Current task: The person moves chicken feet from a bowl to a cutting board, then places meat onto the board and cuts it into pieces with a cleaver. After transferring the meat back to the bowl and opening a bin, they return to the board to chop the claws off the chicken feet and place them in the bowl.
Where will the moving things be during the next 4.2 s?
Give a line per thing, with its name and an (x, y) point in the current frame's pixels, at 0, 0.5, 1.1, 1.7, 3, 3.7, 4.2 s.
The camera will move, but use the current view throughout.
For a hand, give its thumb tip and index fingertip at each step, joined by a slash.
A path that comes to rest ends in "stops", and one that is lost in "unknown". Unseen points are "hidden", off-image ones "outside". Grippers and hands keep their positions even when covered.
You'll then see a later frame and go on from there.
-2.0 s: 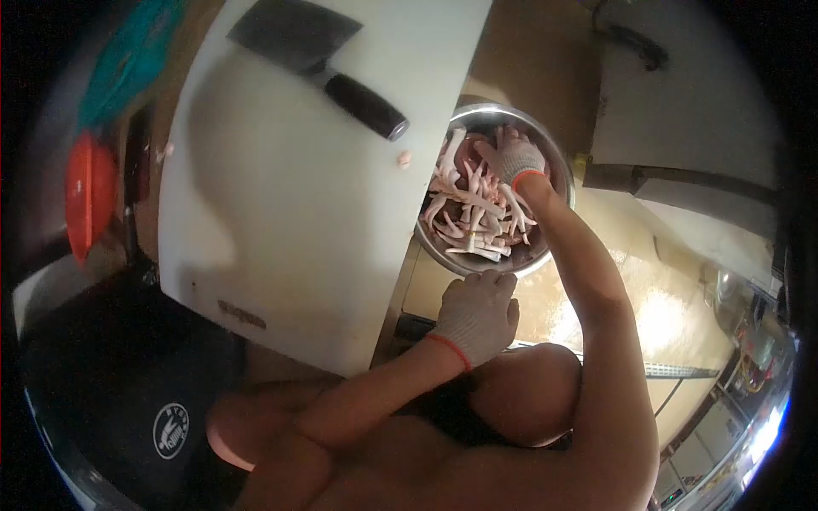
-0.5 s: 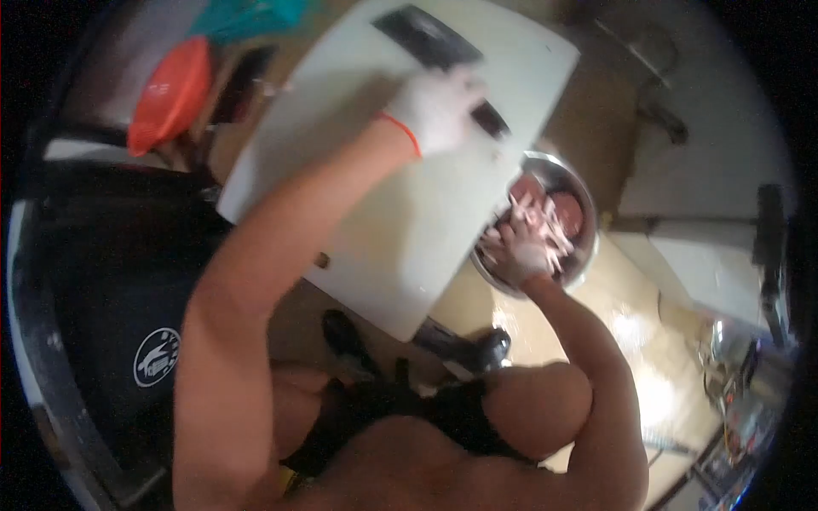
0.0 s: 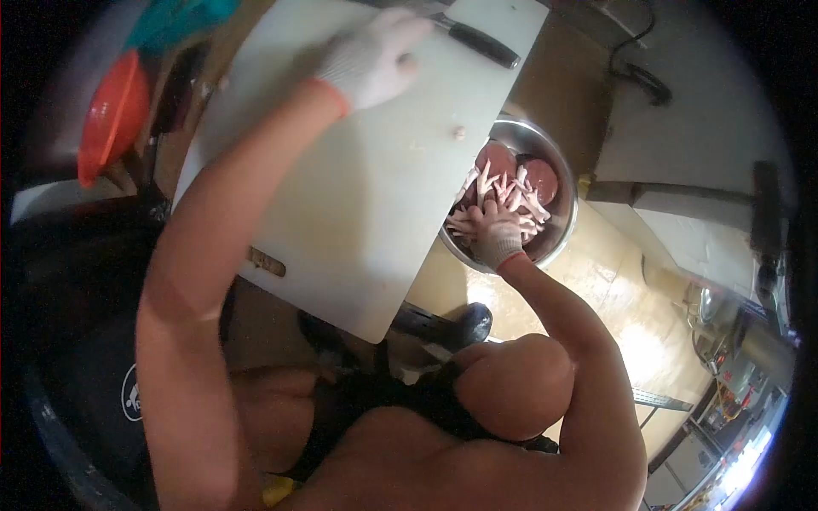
large bunch of chicken feet: (496, 217) (544, 173) (332, 33) (312, 38) stops
small bunch of chicken feet: hidden (524, 194) (524, 194) (524, 194) (565, 178) (378, 19) (378, 19)
small bunch of chicken feet: (468, 183) (468, 183) (468, 183) (468, 183) (468, 183) (461, 167) (454, 160)
left hand: (412, 50)/(425, 27) (281, 102)/(282, 73) (263, 95)/(231, 61) (470, 161)/(477, 134) (458, 203)/(479, 179) (454, 211)/(472, 178) (455, 212)/(476, 176)
right hand: (467, 238)/(477, 215) (535, 201)/(537, 170) (291, 11)/outside (540, 120)/(547, 116) (558, 186)/(558, 169) (484, 186)/(477, 163) (450, 168)/(450, 155)

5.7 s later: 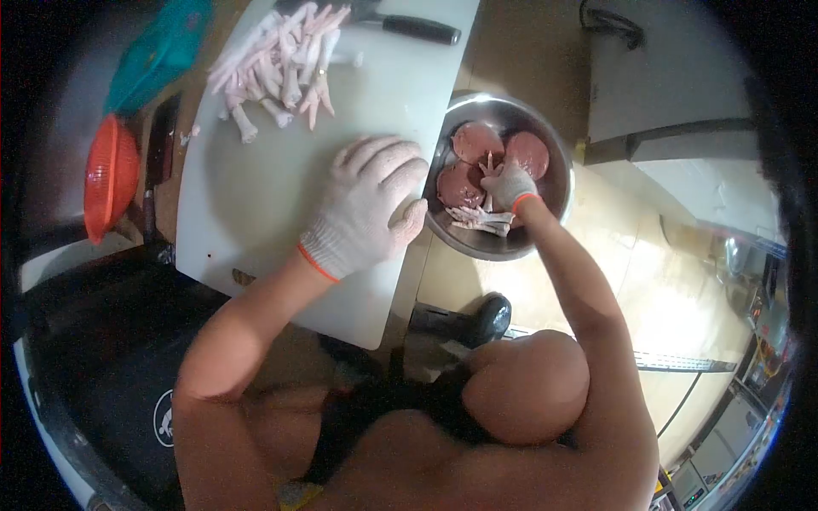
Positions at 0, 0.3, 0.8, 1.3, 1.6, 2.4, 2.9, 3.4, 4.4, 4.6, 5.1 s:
cleaver with black handle: (373, 18) (373, 18) (373, 18) (373, 18) (373, 18) (373, 18) outside (568, 102) (571, 142) (577, 144) (605, 142)
large bunch of chicken feet: (262, 79) (262, 79) (262, 79) (262, 79) (262, 79) (262, 79) (261, 53) (256, 46) stops
handful of chicken feet: (482, 220) (482, 220) (470, 222) (467, 229) (448, 35) (287, 10) (311, 5) hidden hidden hidden hidden
round block of dark red meat: (460, 185) (460, 185) (460, 185) (460, 185) (460, 185) (460, 185) (460, 185) (460, 185) (478, 183) (477, 185) (522, 187)
left hand: (412, 205)/(422, 167) (410, 203)/(424, 161) (413, 203)/(423, 164) (395, 198)/(399, 164) (327, 124)/(245, 63) (333, 101)/(285, 49) (322, 65)/(270, 28) (368, 15)/outside (486, 206)/(468, 147) (491, 205)/(451, 154) (538, 212)/(462, 151)
right hand: (484, 174)/(500, 170) (486, 179)/(496, 186) (472, 220)/(479, 212) (476, 253)/(462, 225) (420, 84)/(439, 43) outside (449, 15)/outside (604, 229)/(603, 189) (574, 245)/(577, 212) (574, 244)/(578, 211) (586, 243)/(595, 210)

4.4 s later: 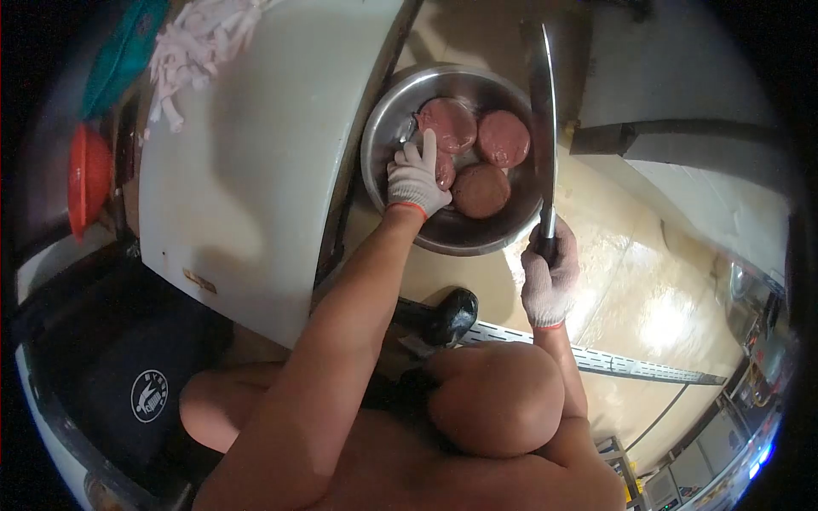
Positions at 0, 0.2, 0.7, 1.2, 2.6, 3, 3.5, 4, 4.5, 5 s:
cleaver with black handle: (543, 128) (551, 131) (583, 133) (343, 15) (118, 281) (129, 290) (107, 307) (70, 308) (153, 269) (141, 254)
round block of dark red meat: (436, 170) (433, 173) (450, 190) (192, 205) (167, 253) (165, 264) (174, 253) (180, 244) (195, 239) (163, 214)
left hand: (445, 196)/(425, 130) (449, 196)/(403, 138) (474, 221)/(374, 146) (218, 256)/(136, 164) (192, 310)/(168, 273) (194, 314)/(170, 282) (199, 311)/(180, 275) (174, 279)/(155, 241) (191, 256)/(203, 201) (176, 242)/(142, 208)
right hand: (533, 257)/(541, 216) (532, 256)/(542, 215) (544, 260)/(562, 219) (452, 283)/(475, 200) (222, 347)/(198, 295) (230, 359)/(212, 308) (223, 380)/(187, 343) (215, 406)/(200, 355) (285, 364)/(285, 315) (268, 344)/(252, 288)

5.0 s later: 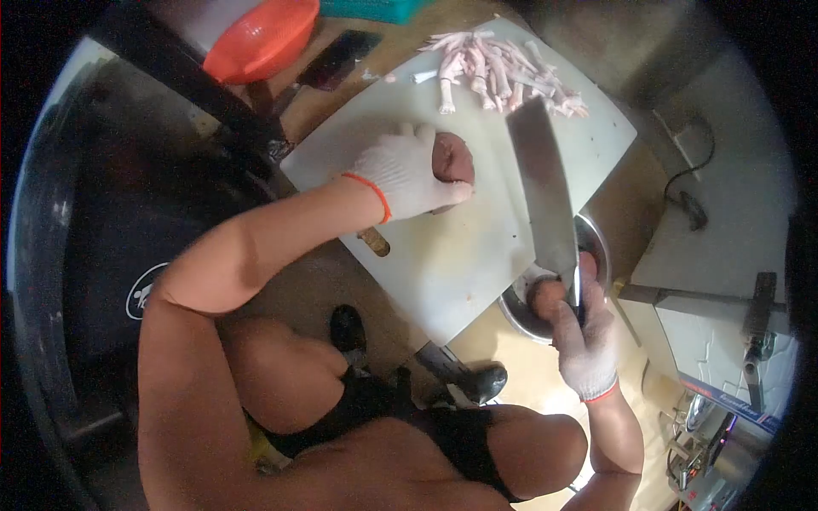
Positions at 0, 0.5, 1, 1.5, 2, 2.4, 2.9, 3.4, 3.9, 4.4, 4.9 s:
cleaver with black handle: (547, 198) (487, 187) (473, 184) (464, 174) (453, 162) (450, 158) (488, 154) (523, 209) (516, 236) (625, 300) (573, 277)
round block of dark red meat: (446, 164) (444, 171) (441, 173) (438, 171) (433, 178) (434, 180) (441, 169) (452, 165) (468, 168) (621, 259) (535, 266)
left hand: (454, 194)/(417, 136) (436, 209)/(404, 134) (430, 209)/(402, 148) (424, 211)/(396, 157) (419, 214)/(393, 163) (411, 224)/(387, 171) (416, 235)/(388, 169) (452, 224)/(450, 144) (485, 191)/(476, 146) (627, 287)/(633, 247) (579, 303)/(569, 278)
right hand: (562, 306)/(565, 272) (533, 263)/(533, 229) (516, 271)/(513, 238) (512, 285)/(510, 240) (511, 285)/(509, 240) (510, 285)/(502, 238) (533, 287)/(531, 236) (551, 275)/(541, 275) (521, 276)/(514, 280) (617, 352)/(608, 335) (555, 328)/(564, 316)

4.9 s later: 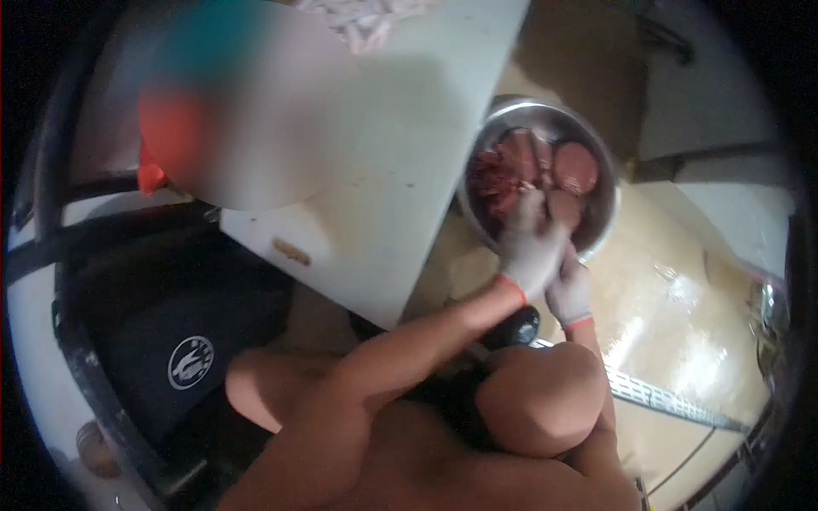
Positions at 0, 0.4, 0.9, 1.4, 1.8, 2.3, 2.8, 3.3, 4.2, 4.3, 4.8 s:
cleaver with black handle: (547, 185) (570, 182) (580, 191) (569, 187) (545, 187) (608, 187) (603, 191) (630, 194) (300, 152) (263, 152) (224, 169)
round block of dark red meat: (521, 153) (521, 153) (521, 153) (521, 153) (521, 153) (535, 149) (533, 152) (562, 156) (314, 183) (300, 186) (305, 184)
left hand: (556, 220)/(534, 192) (309, 96)/(278, 98) (334, 102)/(317, 102) (495, 149)/(481, 158) (541, 177)/(520, 168) (552, 178)/(557, 133) (549, 167)/(540, 130) (534, 119)/(574, 127) (306, 219)/(272, 165) (279, 236)/(244, 191) (283, 266)/(262, 230)
right hand: (546, 258)/(555, 238) (564, 249)/(569, 224) (568, 254)/(573, 234) (558, 249)/(563, 226) (545, 262)/(552, 240) (593, 252)/(599, 230) (592, 251)/(596, 230) (604, 254)/(607, 239) (379, 248)/(375, 211) (340, 256)/(339, 214) (292, 258)/(282, 216)

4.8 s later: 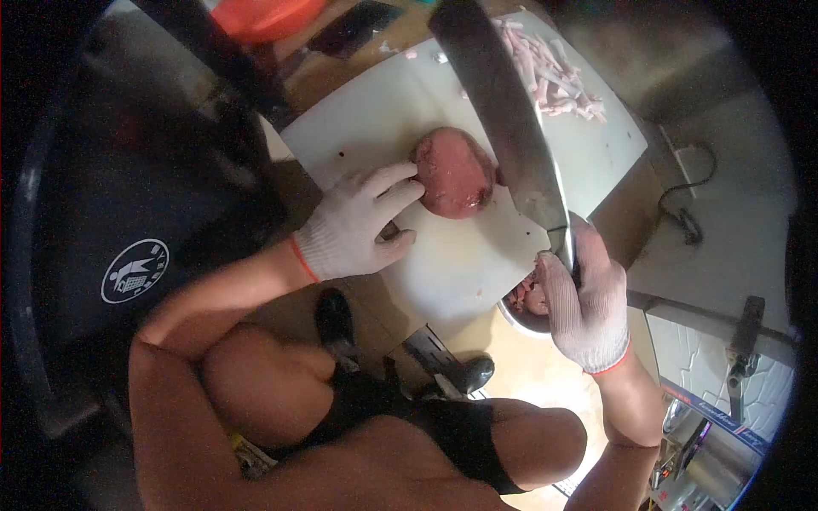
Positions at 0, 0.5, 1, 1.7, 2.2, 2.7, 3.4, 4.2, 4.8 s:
cleaver with black handle: (511, 128) (485, 130) (445, 177) (575, 143) (575, 186) (546, 160) (497, 173) (471, 150) (416, 166)
round block of dark red meat: (452, 172) (447, 173) (448, 173) (454, 175) (465, 188) (460, 179) (453, 180) (438, 181) (448, 182)
left hand: (405, 234)/(418, 187) (401, 236)/(412, 189) (403, 237)/(413, 196) (402, 210)/(431, 164) (453, 221)/(498, 162) (453, 223)/(444, 134) (436, 223)/(425, 145) (416, 219)/(410, 170) (389, 219)/(383, 185)
right hand: (545, 259)/(546, 219) (527, 259)/(531, 215) (499, 271)/(496, 234) (580, 288)/(582, 242) (583, 295)/(576, 279) (552, 288)/(554, 252) (519, 287)/(521, 250) (491, 278)/(495, 224) (457, 288)/(461, 233)

